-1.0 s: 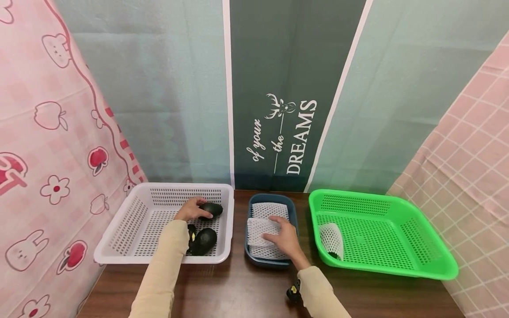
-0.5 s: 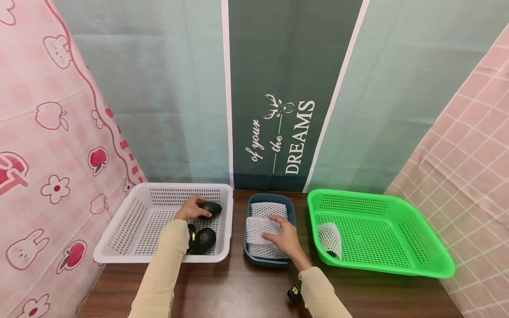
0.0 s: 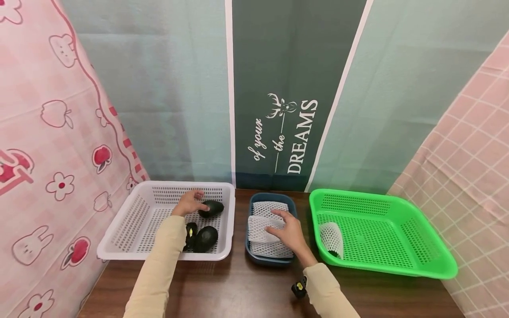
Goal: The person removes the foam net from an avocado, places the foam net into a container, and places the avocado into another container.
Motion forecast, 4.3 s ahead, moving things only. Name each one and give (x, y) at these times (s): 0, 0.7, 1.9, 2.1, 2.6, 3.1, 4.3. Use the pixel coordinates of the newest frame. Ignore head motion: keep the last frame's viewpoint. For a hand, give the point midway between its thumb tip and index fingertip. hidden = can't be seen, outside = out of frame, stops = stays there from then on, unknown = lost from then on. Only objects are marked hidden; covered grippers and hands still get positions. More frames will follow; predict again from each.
left hand: (209, 203) (211, 192) (230, 177) (236, 178) (254, 185) (269, 197) (321, 246)
right hand: (274, 221) (279, 212) (329, 200) (335, 200) (341, 207) (343, 211) (338, 222)

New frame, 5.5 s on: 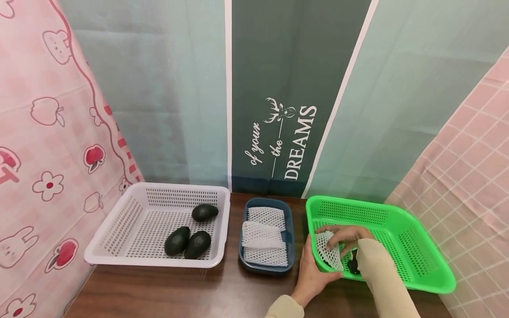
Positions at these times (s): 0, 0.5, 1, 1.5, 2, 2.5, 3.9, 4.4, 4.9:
dark green avocado: (328, 250) (328, 250) (329, 251) (329, 250) (330, 247) (329, 240) (323, 210) (321, 210) (315, 218)
white foam net: (328, 250) (328, 250) (330, 251) (330, 251) (331, 247) (330, 240) (322, 211) (320, 211) (313, 219)
left hand: (332, 254) (332, 255) (331, 256) (332, 255) (332, 253) (329, 244) (317, 214) (302, 214) (291, 223)
right hand: (328, 244) (329, 246) (328, 251) (329, 249) (333, 243) (334, 234) (333, 205) (332, 206) (325, 215)

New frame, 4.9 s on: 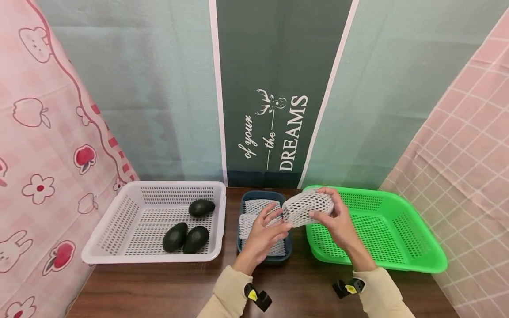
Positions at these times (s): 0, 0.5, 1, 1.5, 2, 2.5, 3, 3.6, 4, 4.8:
dark green avocado: (309, 208) (303, 220) (295, 240) (290, 245) (278, 245) (268, 259) (263, 284) (260, 292) (259, 292) (256, 288)
white foam net: (307, 208) (301, 221) (294, 240) (288, 245) (278, 245) (268, 260) (263, 285) (260, 292) (259, 292) (258, 287)
left hand: (286, 214) (280, 222) (281, 230) (281, 238) (270, 238) (262, 256) (256, 282) (252, 288) (248, 286) (247, 286)
right hand: (320, 204) (313, 220) (307, 239) (300, 246) (295, 243) (289, 261) (284, 288) (279, 293) (279, 294) (278, 288)

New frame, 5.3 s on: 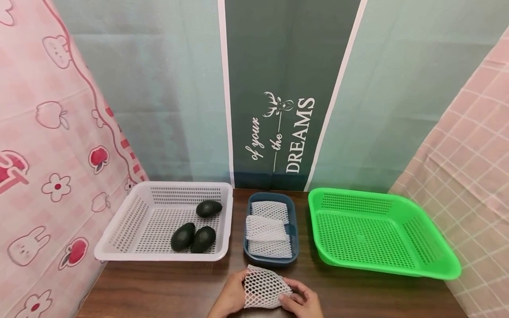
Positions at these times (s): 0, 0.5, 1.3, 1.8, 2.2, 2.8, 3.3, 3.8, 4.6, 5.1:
dark green avocado: (262, 288) (257, 287) (251, 285) (234, 284) (220, 265) (182, 221) (158, 216) (157, 220) (160, 232) (158, 235)
white foam net: (266, 288) (268, 289) (276, 286) (288, 279) (288, 246) (276, 218) (270, 217) (267, 221) (263, 227) (262, 232)
left hand: (264, 288) (252, 289) (254, 288) (236, 287) (221, 268) (185, 220) (162, 218) (160, 221) (161, 236) (163, 232)
right hand: (287, 292) (293, 293) (299, 285) (313, 277) (311, 251) (296, 217) (285, 214) (278, 218) (274, 224) (273, 232)

